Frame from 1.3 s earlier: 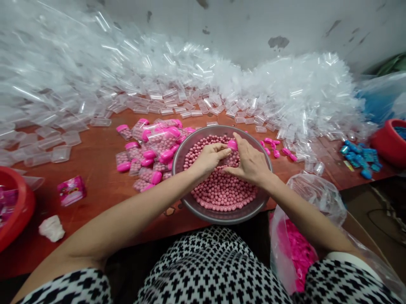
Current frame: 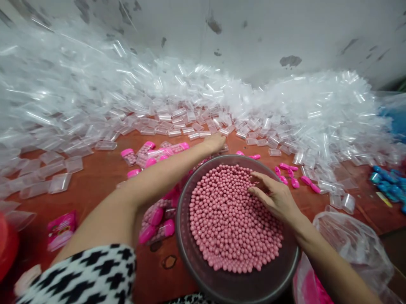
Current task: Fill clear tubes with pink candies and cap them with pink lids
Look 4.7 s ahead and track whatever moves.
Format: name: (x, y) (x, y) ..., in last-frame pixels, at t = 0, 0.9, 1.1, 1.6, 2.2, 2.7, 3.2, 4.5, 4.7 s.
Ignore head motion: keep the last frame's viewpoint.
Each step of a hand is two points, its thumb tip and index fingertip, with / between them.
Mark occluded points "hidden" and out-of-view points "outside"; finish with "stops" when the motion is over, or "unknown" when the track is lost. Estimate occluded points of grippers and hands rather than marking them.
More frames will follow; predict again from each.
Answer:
clear plastic tube: hidden (273, 182) (269, 198) (254, 205) (256, 191) (258, 189) (261, 195) stops
pink flip lid: hidden (270, 163) (270, 163) (270, 163) (244, 154) (281, 163) (281, 210) (278, 206) (278, 206)
left hand: (224, 149)/(226, 146) (275, 191)/(262, 174) (275, 198)/(265, 184) (251, 203)/(251, 210) (264, 190)/(255, 184) (269, 193)/(263, 185) (271, 202)/(266, 187) (269, 205)/(268, 195) (268, 205)/(267, 194)
right hand: (251, 187)/(248, 175) (277, 194)/(270, 185) (268, 222)/(263, 205) (301, 181)/(294, 178) (250, 157)/(247, 157) (272, 166)/(271, 153) (276, 197)/(270, 185) (274, 201)/(269, 188) (273, 201)/(268, 190)

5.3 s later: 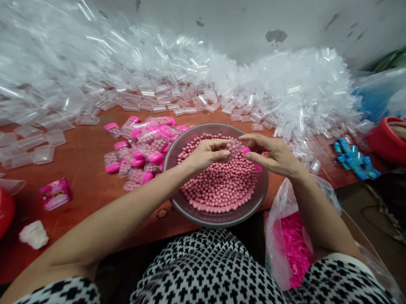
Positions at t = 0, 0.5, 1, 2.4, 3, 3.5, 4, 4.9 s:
clear plastic tube: (234, 149) (230, 147) (233, 152) (231, 160) (232, 161) (229, 151) (236, 161) (230, 155)
pink flip lid: (247, 153) (250, 154) (242, 157) (237, 158) (237, 159) (236, 144) (241, 151) (235, 145)
left hand: (236, 154)/(237, 145) (230, 151)/(235, 146) (232, 152)/(236, 150) (233, 160)/(239, 161) (237, 162)/(240, 165) (235, 148)/(237, 146) (237, 158)/(240, 156) (236, 148)/(236, 145)
right hand: (246, 155)/(238, 141) (249, 157)/(243, 150) (242, 161)/(236, 155) (237, 164)/(236, 164) (240, 165)/(235, 164) (248, 149)/(243, 135) (248, 145)/(233, 149) (236, 132)/(221, 145)

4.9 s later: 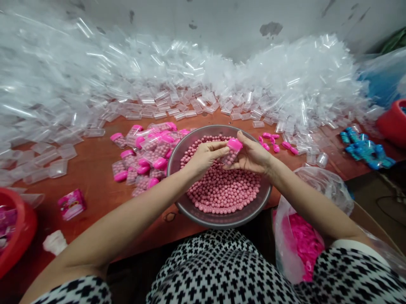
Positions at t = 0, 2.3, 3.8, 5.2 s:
clear plastic tube: hidden (249, 155) (228, 160) (224, 157)
pink flip lid: hidden (266, 137) (250, 160) (234, 150)
left hand: (236, 149)/(236, 145) (254, 154)/(250, 155) (232, 162)/(234, 160) (229, 153)/(231, 147)
right hand: (235, 131)/(221, 146) (263, 146)/(257, 144) (246, 168)/(241, 158) (247, 163)/(245, 150)

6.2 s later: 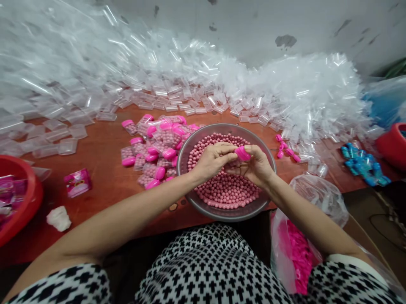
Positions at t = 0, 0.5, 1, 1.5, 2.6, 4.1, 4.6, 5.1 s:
clear plastic tube: (237, 161) (236, 157) (192, 131) hidden hidden hidden hidden hidden
pink flip lid: (242, 154) (240, 150) (199, 129) hidden hidden hidden hidden hidden
pink flip lid: hidden hidden hidden hidden (295, 151) (263, 147) (266, 146) (269, 146)
left hand: (240, 156)/(244, 155) (239, 152)/(242, 150) (197, 127)/(198, 135) (189, 115)/(191, 112) unknown
right hand: (243, 149)/(236, 152) (240, 145)/(233, 151) (245, 141)/(237, 145) (238, 147)/(234, 150) (296, 153)/(293, 156) (264, 156)/(253, 148) unknown

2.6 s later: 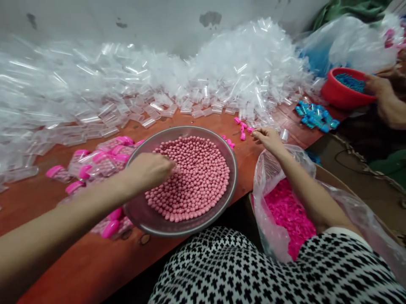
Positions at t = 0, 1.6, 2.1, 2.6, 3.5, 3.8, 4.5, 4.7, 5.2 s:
clear plastic tube: hidden (191, 163) (197, 159) (190, 159) (188, 166) (186, 166) (184, 160) stops
pink flip lid: (251, 130) (198, 146) (203, 143) (208, 141) (189, 159) (185, 159) (185, 152) (183, 150) (181, 150)
right hand: (252, 131)/(251, 135) (201, 156)/(193, 150) unknown

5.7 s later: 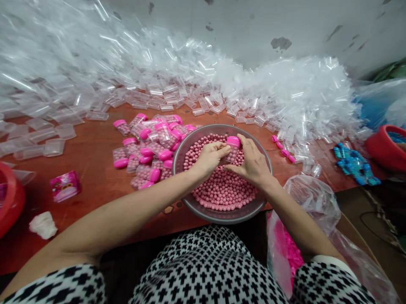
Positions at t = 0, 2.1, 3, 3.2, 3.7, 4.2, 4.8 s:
clear plastic tube: hidden hidden (232, 151) (219, 157) (250, 158) (254, 159) (251, 159)
pink flip lid: hidden hidden hidden (264, 155) (264, 162) (278, 176) (282, 157)
left hand: (238, 148)/(232, 152) (199, 112)/(200, 109) (241, 152)/(231, 149) (221, 159)/(214, 160) (256, 161)/(249, 161) (259, 161)/(257, 156) (255, 162)/(254, 158)
right hand: (225, 164)/(235, 134) (231, 165)/(229, 160) (269, 152)/(263, 150) (270, 159)/(263, 156) (269, 157)/(266, 154) (277, 165)/(274, 165) (279, 158)/(278, 151)

